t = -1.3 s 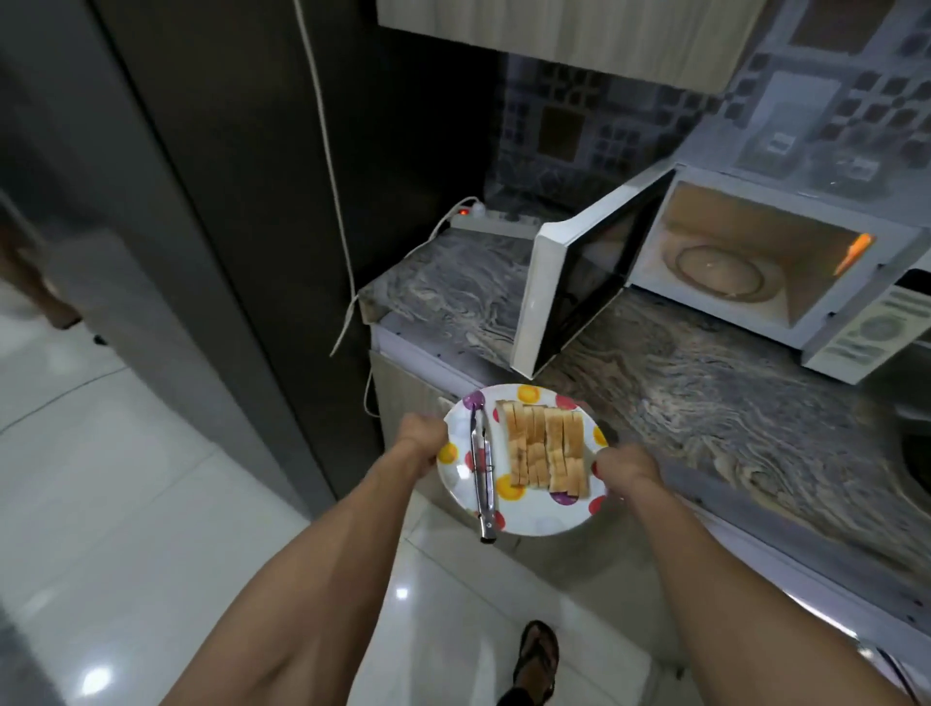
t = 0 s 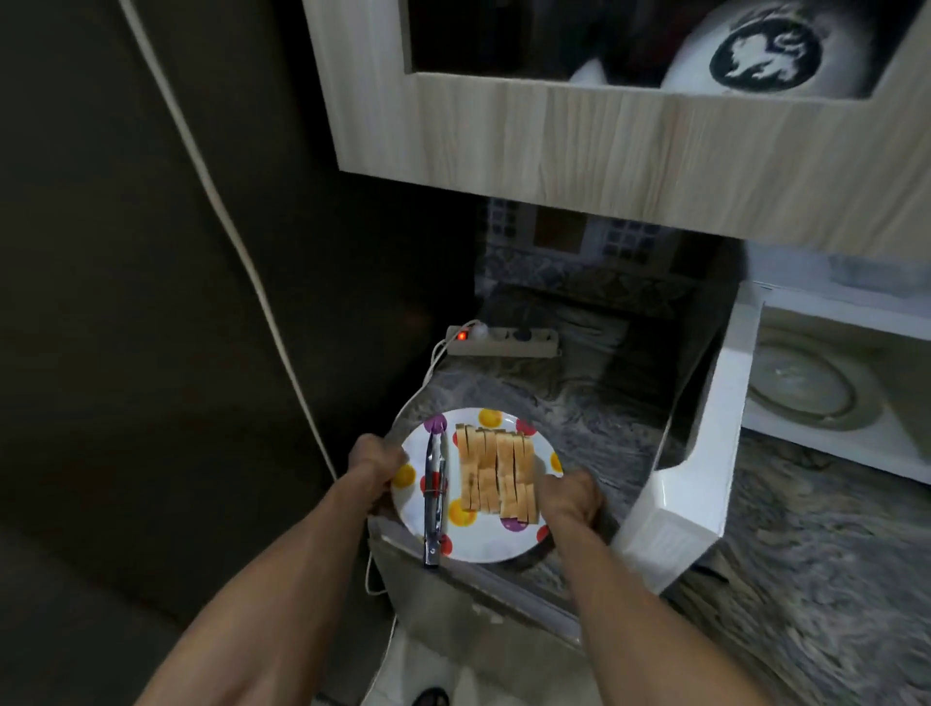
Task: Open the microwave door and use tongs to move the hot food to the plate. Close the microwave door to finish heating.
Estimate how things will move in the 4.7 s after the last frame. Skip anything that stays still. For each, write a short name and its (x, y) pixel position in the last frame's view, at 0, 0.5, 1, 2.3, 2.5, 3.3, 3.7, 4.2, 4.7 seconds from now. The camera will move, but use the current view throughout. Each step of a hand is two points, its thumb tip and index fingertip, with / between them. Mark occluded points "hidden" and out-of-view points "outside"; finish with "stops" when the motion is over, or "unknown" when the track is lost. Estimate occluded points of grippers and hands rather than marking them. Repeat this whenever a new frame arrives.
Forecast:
polka-dot plate with toast and tongs: (477, 485) (504, 441) (497, 431) stops
white microwave door with dark window: (698, 429) (698, 429) (698, 429) (812, 463) (834, 446) (857, 406) (861, 401) (871, 403) (879, 400)
left hand: (406, 454)/(395, 460) (452, 409)/(429, 403) (473, 372)/(462, 352) (913, 440)/outside outside outside outside outside outside
right hand: (541, 473)/(555, 485) (570, 449)/(574, 461) (582, 439)/(592, 433) outside outside outside outside outside outside

